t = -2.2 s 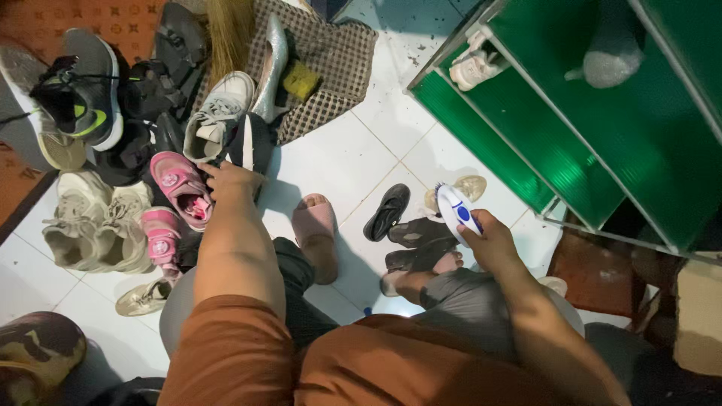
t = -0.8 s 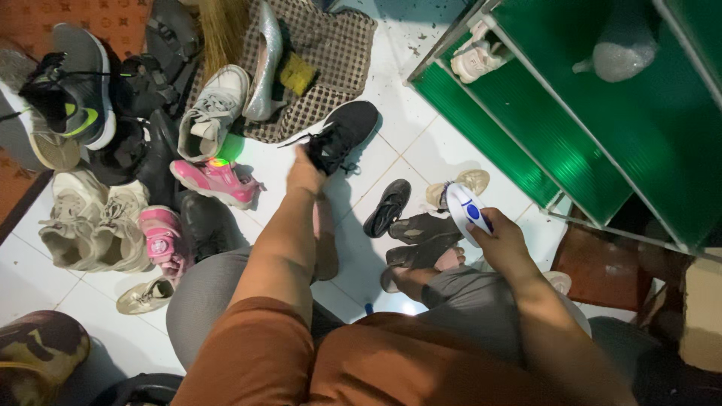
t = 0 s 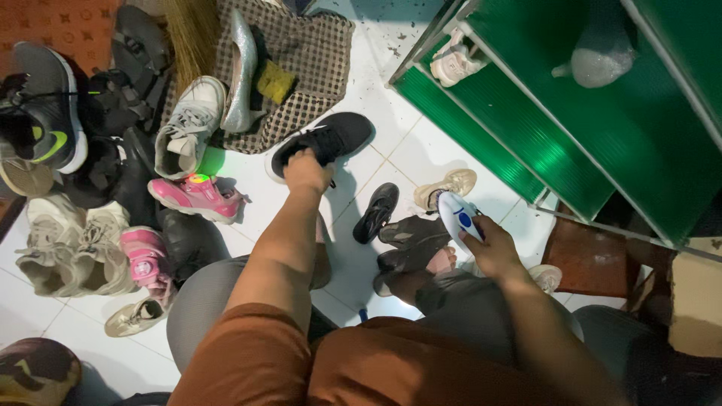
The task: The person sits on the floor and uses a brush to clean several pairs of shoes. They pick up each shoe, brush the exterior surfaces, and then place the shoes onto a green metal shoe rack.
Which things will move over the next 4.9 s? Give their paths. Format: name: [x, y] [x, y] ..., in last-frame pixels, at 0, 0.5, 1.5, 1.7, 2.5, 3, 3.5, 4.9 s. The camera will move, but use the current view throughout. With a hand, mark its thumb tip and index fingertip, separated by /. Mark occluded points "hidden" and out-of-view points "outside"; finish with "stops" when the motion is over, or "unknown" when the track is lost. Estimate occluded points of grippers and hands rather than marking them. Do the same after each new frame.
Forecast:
white and blue scrub brush: [459, 219] [465, 221] [452, 239] [456, 240] [478, 249] [518, 220] [596, 224] [589, 201]
black sneaker with white stripes: [323, 145] [332, 143] [348, 131] [353, 132] [429, 228] [443, 253] [433, 260] [440, 241]
left hand: [327, 168]/[311, 154] [302, 166]/[313, 154] [353, 186]/[335, 145] [350, 180]/[330, 129] [377, 282]/[378, 256] [377, 304]/[367, 291] [380, 292]/[377, 276] [359, 267]/[357, 265]
right hand: [461, 232]/[469, 222] [467, 239]/[471, 228] [452, 257]/[456, 245] [456, 253]/[470, 228] [495, 266]/[519, 232] [518, 251]/[553, 218] [576, 237]/[590, 224] [561, 234]/[604, 203]

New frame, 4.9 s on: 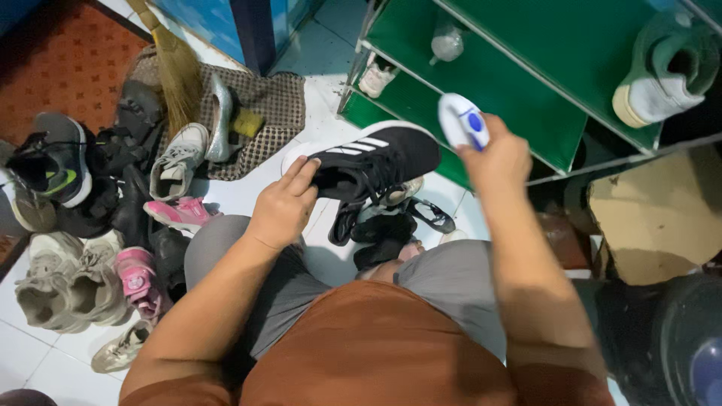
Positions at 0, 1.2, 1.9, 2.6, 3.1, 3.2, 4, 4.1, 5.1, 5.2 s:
white and blue scrub brush: [464, 124] [477, 115] [402, 201] [461, 87] [406, 99] [417, 49] [382, 197] [397, 156] [523, 124] [552, 114]
black sneaker with white stripes: [365, 164] [387, 150] [385, 129] [372, 170] [355, 125] [363, 132] [360, 93] [365, 92] [461, 159] [531, 140]
left hand: [310, 194]/[309, 191] [342, 188]/[332, 177] [353, 159]/[347, 155] [366, 127]/[359, 142] [334, 86]/[334, 98] [342, 88]/[343, 101] [326, 77]/[331, 88] [326, 74]/[330, 86] [414, 163]/[402, 80] [431, 174]/[432, 99]
right hand: [455, 153]/[474, 124] [447, 150]/[466, 137] [405, 195]/[400, 188] [440, 133]/[453, 101] [411, 155]/[413, 126] [413, 119]/[412, 99] [380, 202]/[388, 187] [399, 190]/[408, 178] [521, 146]/[541, 129] [550, 140]/[574, 118]

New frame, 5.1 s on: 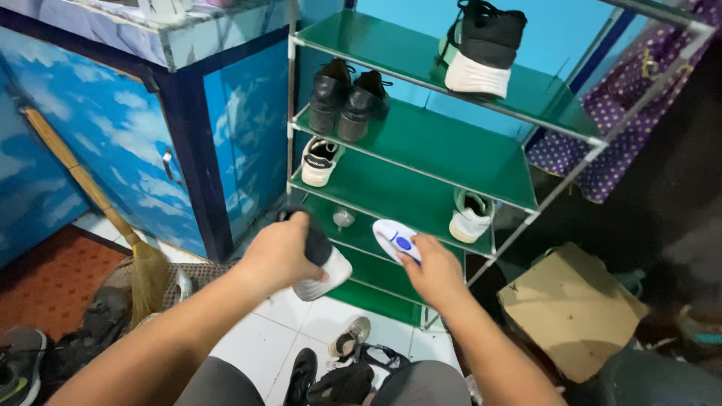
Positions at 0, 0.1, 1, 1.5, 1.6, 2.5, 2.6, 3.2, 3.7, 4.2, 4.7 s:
white and blue scrub brush: [397, 240] [406, 230] [424, 192] [451, 134] [469, 103] [472, 187] [472, 199] [480, 178] [453, 182] [442, 200] [438, 224]
black sneaker with white stripes: [315, 255] [315, 232] outside outside outside outside outside outside outside outside hidden
black sneaker with white stripes: [483, 50] [483, 50] [483, 50] [483, 50] [483, 50] [483, 50] [483, 50] [463, 30] [410, 5] [408, 18] hidden
left hand: [322, 277]/[304, 228] [324, 276]/[310, 232] [317, 59]/outside [323, 29]/outside [334, 39]/outside [480, 94]/outside [518, 118]/[510, 19] [455, 94]/outside [402, 63]/outside [408, 67]/[329, 4] [434, 160]/[414, 90]
right hand: [400, 254]/[411, 240] [411, 245]/[422, 230] [429, 204]/[438, 189] [471, 129]/[494, 86] [483, 87]/[525, 24] [487, 181]/[521, 126] [490, 190]/[519, 143] [504, 171]/[530, 118] [471, 175]/[493, 120] [459, 195]/[475, 144] [453, 223]/[468, 189]

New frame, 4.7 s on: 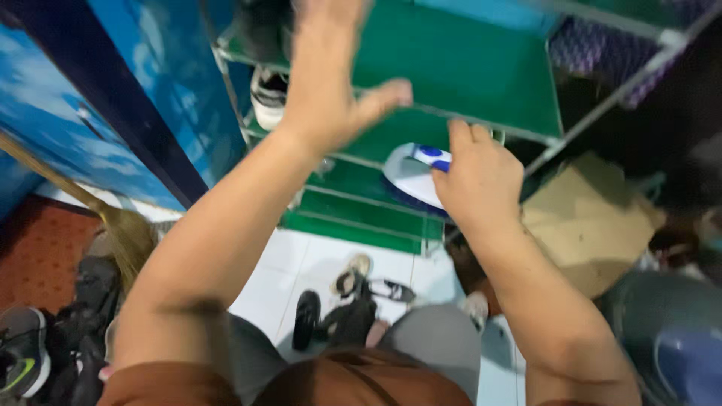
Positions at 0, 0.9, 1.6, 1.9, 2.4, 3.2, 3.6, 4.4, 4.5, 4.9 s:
white and blue scrub brush: [420, 175] [331, 246] [337, 257] [359, 260] [362, 275] [323, 247] [298, 236] [348, 276] [350, 278] [297, 272]
black pack of wipes: hidden hidden outside outside [410, 351] [425, 188] [410, 139] hidden hidden hidden
left hand: [405, 96]/outside [311, 240]/[321, 213] [317, 254]/[324, 225] [333, 255]/[348, 227] [338, 271]/[354, 239] [303, 245]/[294, 214] [279, 239]/[268, 209] [318, 279]/[321, 245] [296, 283]/[297, 249] [173, 298]/[157, 285]
right hand: [439, 172]/[454, 127] [453, 323]/[463, 315] outside outside [415, 353]/[417, 358] [468, 183]/[460, 177] [444, 145]/[444, 138] [358, 288]/[366, 269] [351, 287]/[357, 270] [309, 286]/[305, 264]

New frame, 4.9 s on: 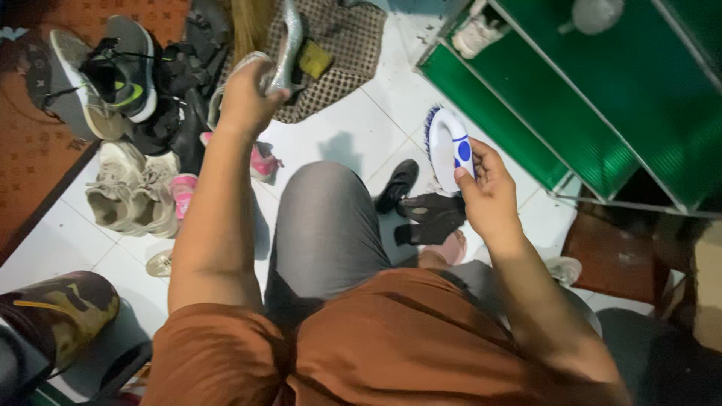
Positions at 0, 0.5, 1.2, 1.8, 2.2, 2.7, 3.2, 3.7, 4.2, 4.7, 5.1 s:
white and blue scrub brush: [450, 149] [430, 146] [440, 137] [532, 101] [559, 139] [578, 147] [641, 156] [522, 172] [544, 188] [611, 214] [575, 180]
white sneaker with gray swoosh: [229, 96] [245, 96] [244, 86] [414, 132] [464, 161] [473, 176] [469, 158] [466, 142] [470, 187] [470, 198] [462, 177]
left hand: [284, 94]/[269, 67] [251, 138]/[243, 130] [244, 91]/[240, 86] [385, 141]/[394, 134] [441, 194]/[456, 174] [384, 196]/[433, 151] [420, 175]/[413, 143] [411, 167]/[403, 142] [403, 207]/[405, 192] [402, 229]/[402, 221] [391, 205]/[378, 201]
right hand: [458, 174]/[466, 144] [437, 162]/[441, 137] [453, 150]/[467, 120] [427, 195]/[492, 121] [467, 214]/[516, 160] [493, 230]/[527, 171] [566, 200]/[633, 187] [508, 211]/[550, 185] [539, 219]/[576, 188] [594, 217]/[605, 186] [575, 195]/[592, 162]

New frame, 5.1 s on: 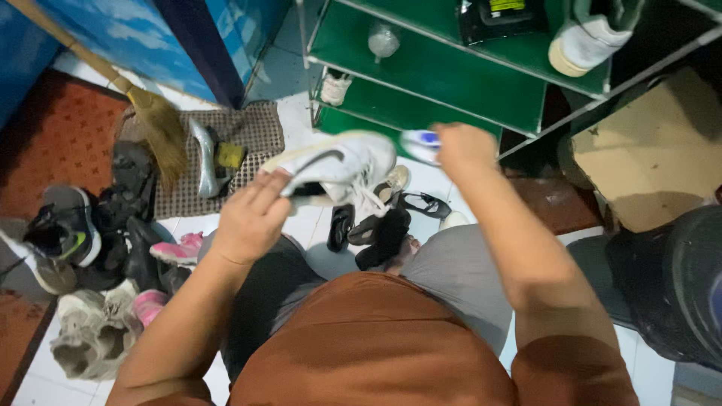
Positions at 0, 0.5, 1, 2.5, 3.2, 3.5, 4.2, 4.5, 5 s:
white and blue scrub brush: [429, 145] [436, 122] [424, 128] [370, 187] [385, 157] [392, 200] [373, 178] [421, 158] [371, 191]
white sneaker with gray swoosh: [335, 167] [326, 147] [323, 136] [332, 136] [337, 156] [334, 138] [350, 179] [354, 170] [361, 210]
left hand: [292, 205]/[279, 203] [277, 188]/[269, 195] [295, 173]/[274, 170] [315, 128]/[315, 137] [321, 118]/[324, 130] [315, 132]/[320, 135] [328, 232]/[330, 189] [314, 222]/[321, 213] [323, 237]/[334, 233]
right hand: [434, 155]/[431, 129] [428, 141]/[448, 108] [421, 148]/[435, 126] [371, 214]/[373, 192] [382, 203]/[391, 177] [386, 219]/[391, 202] [373, 197]/[384, 166] [417, 181]/[427, 157] [386, 204]/[383, 171]

